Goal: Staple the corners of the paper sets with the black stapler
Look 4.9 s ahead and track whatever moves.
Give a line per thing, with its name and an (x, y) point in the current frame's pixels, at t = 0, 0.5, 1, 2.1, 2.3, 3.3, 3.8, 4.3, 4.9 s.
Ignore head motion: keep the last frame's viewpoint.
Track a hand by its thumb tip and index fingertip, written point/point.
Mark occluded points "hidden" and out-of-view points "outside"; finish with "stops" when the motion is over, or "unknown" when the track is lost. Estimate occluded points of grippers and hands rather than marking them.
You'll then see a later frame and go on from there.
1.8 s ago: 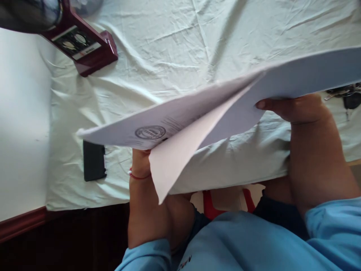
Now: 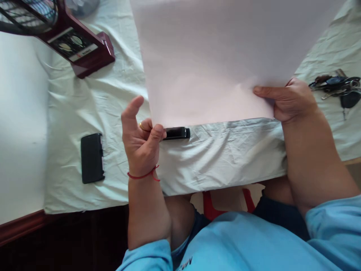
stack of white paper sheets: (220, 56) (227, 72) (233, 75) (230, 84) (230, 83) (212, 58) (211, 57) (213, 66) (216, 65)
left hand: (166, 123)/(147, 100) (166, 121)/(167, 119) (184, 134)/(181, 126) (179, 131)/(178, 128) (179, 131)/(179, 129) (166, 114)/(171, 120) (152, 111)/(149, 132) (147, 107)/(148, 131) (141, 106)/(154, 129)
right hand: (249, 94)/(255, 78) (246, 98)/(251, 86) (251, 98)/(256, 85) (249, 101)/(253, 92) (248, 100)/(252, 91) (248, 87)/(254, 78) (249, 80)/(254, 75) (255, 83)/(255, 77) (258, 82)/(255, 75)

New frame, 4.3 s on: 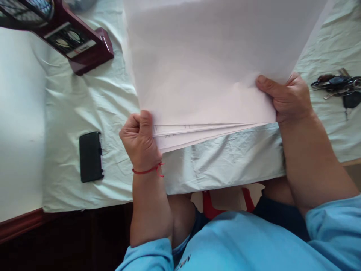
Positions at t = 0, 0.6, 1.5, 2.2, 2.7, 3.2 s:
stack of white paper sheets: (214, 64) (217, 63) (217, 74) (217, 62) (217, 55) (214, 59)
left hand: (147, 106)/(148, 130) (141, 104)/(154, 128) (152, 109)/(156, 115) (161, 113)/(160, 120) (177, 122)/(167, 120) unknown
right hand: (257, 82)/(257, 76) (261, 81)/(257, 74) (256, 86)/(254, 79) (264, 77)/(262, 75) (271, 73)/(267, 76) (266, 79)/(263, 74)

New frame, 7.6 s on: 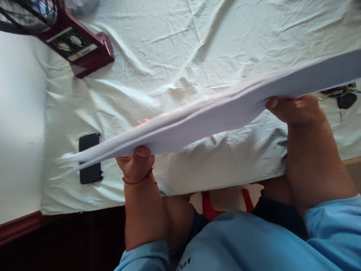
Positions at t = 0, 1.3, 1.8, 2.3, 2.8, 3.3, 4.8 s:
stack of white paper sheets: (217, 113) (216, 80) (234, 53) (227, 84) (229, 91) (231, 86) (210, 76)
black stapler: hidden (159, 135) (171, 131) (172, 132) (168, 131) (169, 132) (176, 140)
left hand: (148, 145)/(151, 130) (174, 125)/(167, 128) (180, 130)/(177, 125) (181, 133)/(177, 125) (175, 128)/(174, 125) (177, 130)/(176, 128) (157, 106)/(156, 125)
right hand: (259, 107)/(256, 94) (245, 102)/(250, 85) (248, 94)/(253, 79) (243, 103)/(247, 92) (245, 106)/(248, 95) (246, 105)/(250, 94) (249, 83)/(249, 84)

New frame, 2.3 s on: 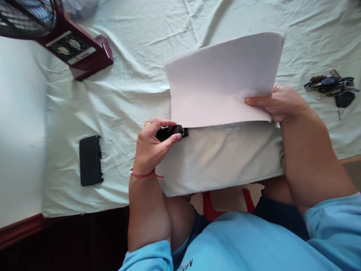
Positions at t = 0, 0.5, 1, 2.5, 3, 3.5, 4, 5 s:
stack of white paper sheets: (225, 84) (227, 91) (228, 87) (207, 78) (207, 78) (206, 77) (210, 69) (215, 60)
black stapler: (171, 133) (167, 132) (168, 133) (175, 141) hidden hidden hidden hidden
left hand: (180, 134)/(176, 126) (174, 129)/(173, 126) (176, 131)/(175, 129) (155, 108)/(154, 126) (153, 107)/(152, 128) (155, 109)/(155, 128) (159, 110)/(155, 127) (156, 109)/(157, 126)
right hand: (241, 103)/(245, 92) (243, 106)/(246, 95) (245, 105)/(248, 94) (246, 83)/(246, 84) (247, 81)/(247, 82) (247, 81)/(247, 81) (250, 76)/(250, 76) (257, 72)/(255, 70)

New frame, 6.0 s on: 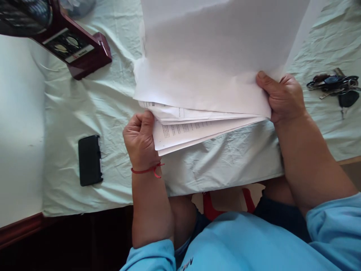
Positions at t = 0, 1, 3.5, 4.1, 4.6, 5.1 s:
stack of white paper sheets: (214, 62) (212, 66) (212, 108) (215, 120) (219, 106) (213, 75)
left hand: (150, 108)/(152, 122) (105, 100)/(154, 118) (155, 138)/(146, 125) unknown
right hand: (256, 75)/(254, 72) (255, 79)/(250, 76) (253, 112)/(266, 92) (249, 110)/(258, 94) (249, 114)/(255, 95) (253, 94)/(262, 79)

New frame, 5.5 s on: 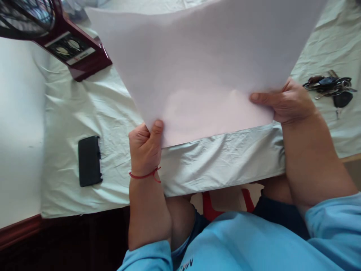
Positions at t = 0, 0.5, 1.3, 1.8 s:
stack of white paper sheets: (210, 75) (213, 61) (225, 78) (232, 77)
right hand: (248, 100)/(250, 84) (248, 95)/(258, 76) (241, 97)/(246, 91) (247, 98)/(253, 90)

